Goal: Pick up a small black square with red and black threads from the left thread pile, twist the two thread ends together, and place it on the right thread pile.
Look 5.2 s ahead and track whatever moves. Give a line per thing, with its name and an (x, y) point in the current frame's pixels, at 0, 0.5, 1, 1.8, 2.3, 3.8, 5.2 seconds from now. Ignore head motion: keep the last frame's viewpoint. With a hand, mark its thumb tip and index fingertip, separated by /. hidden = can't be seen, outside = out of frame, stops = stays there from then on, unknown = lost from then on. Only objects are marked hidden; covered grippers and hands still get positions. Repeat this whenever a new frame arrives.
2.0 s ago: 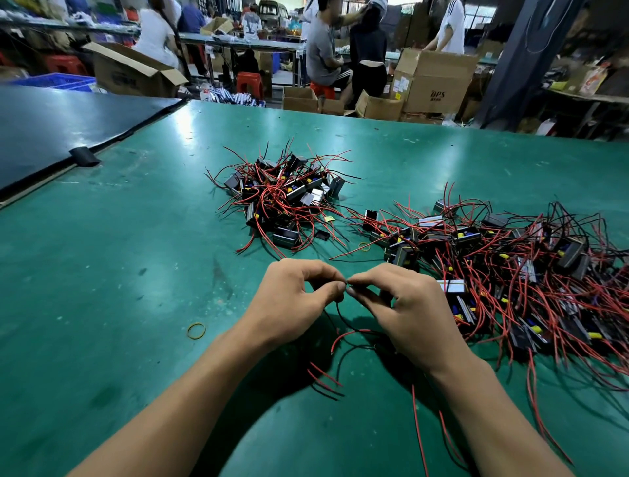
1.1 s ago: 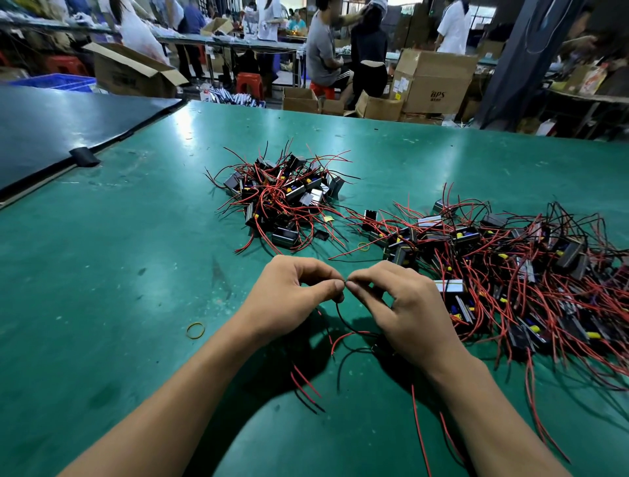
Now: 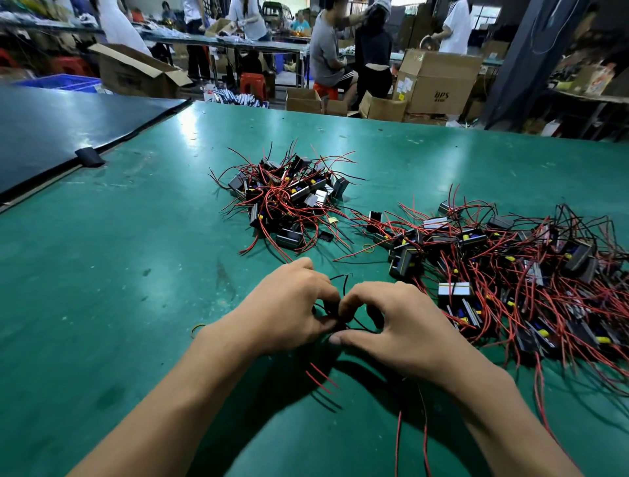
left hand: (348, 319)/(342, 319) (345, 306)/(352, 301) (343, 279)/(345, 281) (346, 283)/(347, 283) (350, 285)/(346, 288) (339, 277)/(346, 273) (354, 292)/(350, 289)
right hand: (330, 342)/(343, 318) (349, 295)/(359, 298) (352, 291)/(354, 291) (349, 294)/(351, 299) (350, 299)/(347, 301) (353, 289)/(354, 296) (353, 295)/(351, 286)

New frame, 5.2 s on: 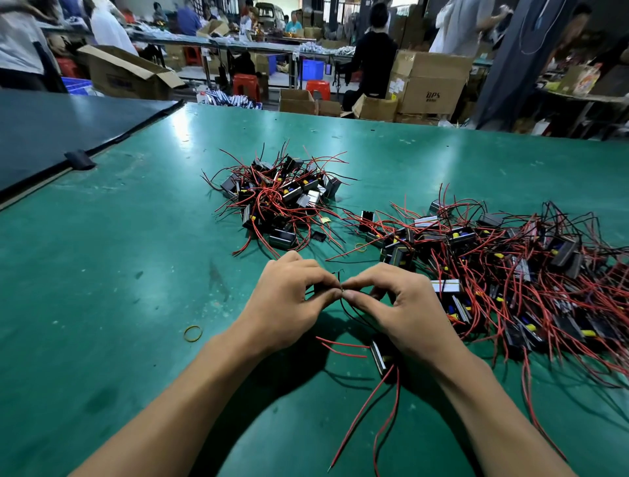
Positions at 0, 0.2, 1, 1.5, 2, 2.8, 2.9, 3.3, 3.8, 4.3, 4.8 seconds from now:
small black module with red and black wires: (383, 356) (383, 356) (378, 352) (382, 353) (382, 349) (383, 370) (383, 371) (375, 369) (377, 250) (395, 263) hidden
small black module with red and black wires: hidden hidden hidden hidden hidden (287, 327) (288, 328) (333, 311) (386, 291) (411, 265) hidden
left hand: (345, 291)/(341, 288) (344, 288)/(341, 288) (342, 284)/(339, 283) (344, 288)/(345, 283) (345, 281)/(345, 279) (331, 296)/(335, 300) (332, 297)/(335, 300) (349, 288)/(348, 286) (331, 267)/(334, 247) (336, 291)/(341, 287) (321, 283)/(330, 287)
right hand: (343, 294)/(341, 285) (344, 290)/(347, 294) (343, 288)/(344, 277) (345, 294)/(343, 284) (353, 278)/(354, 282) (340, 293)/(335, 283) (340, 290)/(337, 286) (349, 281)/(353, 298) (427, 228)/(422, 234) (457, 233)/(447, 235) (348, 247)/(342, 244)

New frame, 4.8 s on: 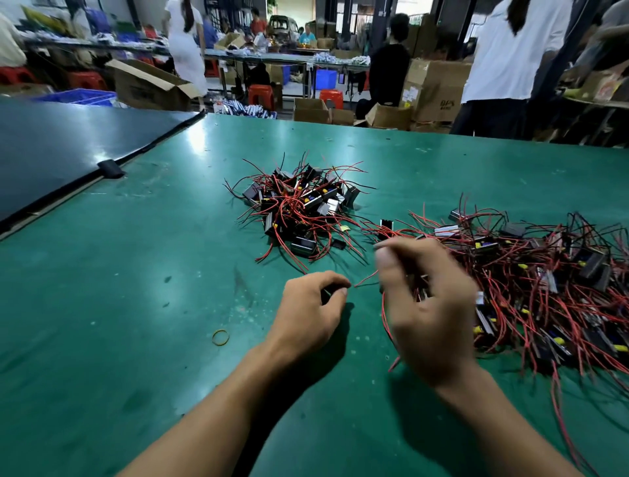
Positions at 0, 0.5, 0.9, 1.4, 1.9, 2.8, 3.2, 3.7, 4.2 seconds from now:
small black module with red and black wires: hidden hidden hidden (286, 205) (251, 250) (291, 297) (287, 314) (281, 320) (275, 319)
small black module with red and black wires: hidden hidden hidden hidden hidden (323, 242) (352, 304) stops
left hand: (344, 291)/(354, 295) (313, 274)/(322, 266) (316, 273)/(325, 272) (276, 220)/(298, 229) (238, 237)/(245, 244) (299, 273)/(289, 280) (273, 288)/(271, 292) (294, 296)/(304, 289) (297, 299)/(300, 300)
right hand: (376, 257)/(370, 253) (325, 200)/(309, 190) (311, 212)/(318, 202) (260, 188)/(295, 207) (251, 202)/(264, 212) (317, 262)/(340, 251) (355, 289)/(351, 293) (398, 304)/(393, 299) (339, 272)/(361, 290)

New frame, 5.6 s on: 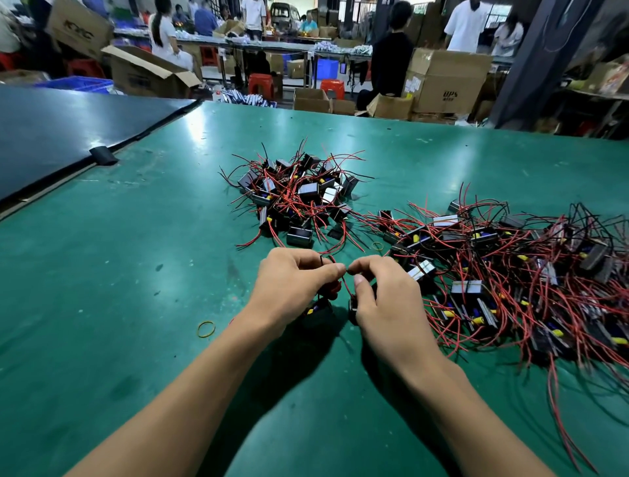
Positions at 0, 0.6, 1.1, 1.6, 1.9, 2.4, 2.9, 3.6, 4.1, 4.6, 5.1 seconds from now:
small black module with red and black wires: (355, 307) (358, 311) hidden hidden hidden (365, 310) (366, 309) (368, 313) (371, 315) (377, 314) (377, 317)
left hand: (341, 268)/(338, 278) (343, 271)/(321, 293) (342, 278)/(331, 285) (346, 283)/(348, 277) (336, 286)/(347, 289) (340, 263)/(341, 263) (343, 260)/(347, 255) (346, 265)/(350, 262) (354, 273)/(355, 276) (350, 277)/(354, 270) (355, 275)/(351, 284)
right hand: (358, 276)/(349, 271) (350, 267)/(343, 269) (343, 276)/(345, 282) (345, 280)/(351, 287) (347, 286)/(353, 293) (356, 275)/(349, 283) (355, 275)/(347, 283) (352, 265)/(356, 267) (357, 269)/(362, 284) (356, 275)/(354, 270) (356, 278)/(360, 288)

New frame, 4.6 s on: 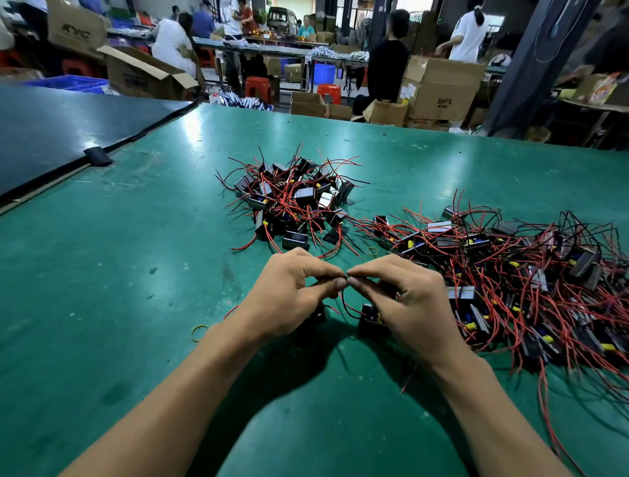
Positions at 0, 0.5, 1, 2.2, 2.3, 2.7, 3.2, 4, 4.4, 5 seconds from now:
left hand: (345, 282)/(349, 274) (351, 280)/(346, 288) (350, 286)/(352, 285) (347, 282)/(347, 285) (345, 283)/(346, 284) (321, 287)/(336, 286) (336, 313)/(347, 312) (343, 280)/(347, 274) (341, 273)/(345, 269) (342, 271)/(343, 271)
right hand: (351, 280)/(350, 275) (352, 282)/(355, 293) (354, 284)/(351, 280) (350, 278)/(350, 293) (349, 277)/(349, 293) (342, 287)/(342, 268) (339, 289)/(336, 266) (351, 283)/(350, 279) (353, 284)/(346, 280) (353, 276)/(345, 259)

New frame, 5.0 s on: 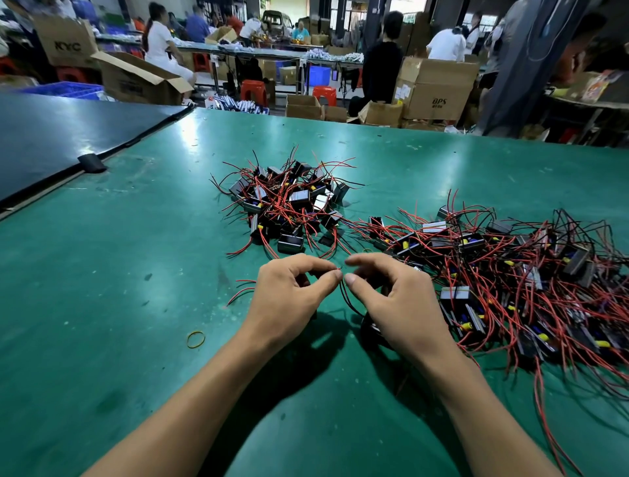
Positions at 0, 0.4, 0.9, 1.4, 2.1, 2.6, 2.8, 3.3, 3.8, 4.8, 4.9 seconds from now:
small black module with red and black wires: (372, 329) (375, 329) (375, 328) (379, 339) (385, 342) (383, 338) (384, 340) (381, 337) (450, 282) hidden hidden
left hand: (337, 273)/(339, 273) (339, 277)/(341, 274) (339, 277)/(345, 272) (345, 282)/(346, 284) (345, 284)/(346, 281) (344, 280)/(345, 279) (344, 283)/(346, 281) (345, 276)/(346, 274) (318, 281)/(322, 271) (261, 227)/(259, 230) (257, 240)/(258, 246)
right hand: (348, 278)/(340, 262) (347, 282)/(338, 264) (349, 277)/(342, 264) (351, 279)/(350, 281) (346, 285)/(344, 277) (346, 279)/(350, 284) (349, 286)/(345, 278) (351, 274)/(353, 290) (481, 223)/(482, 231) (264, 194)/(250, 189) (254, 207)/(244, 199)

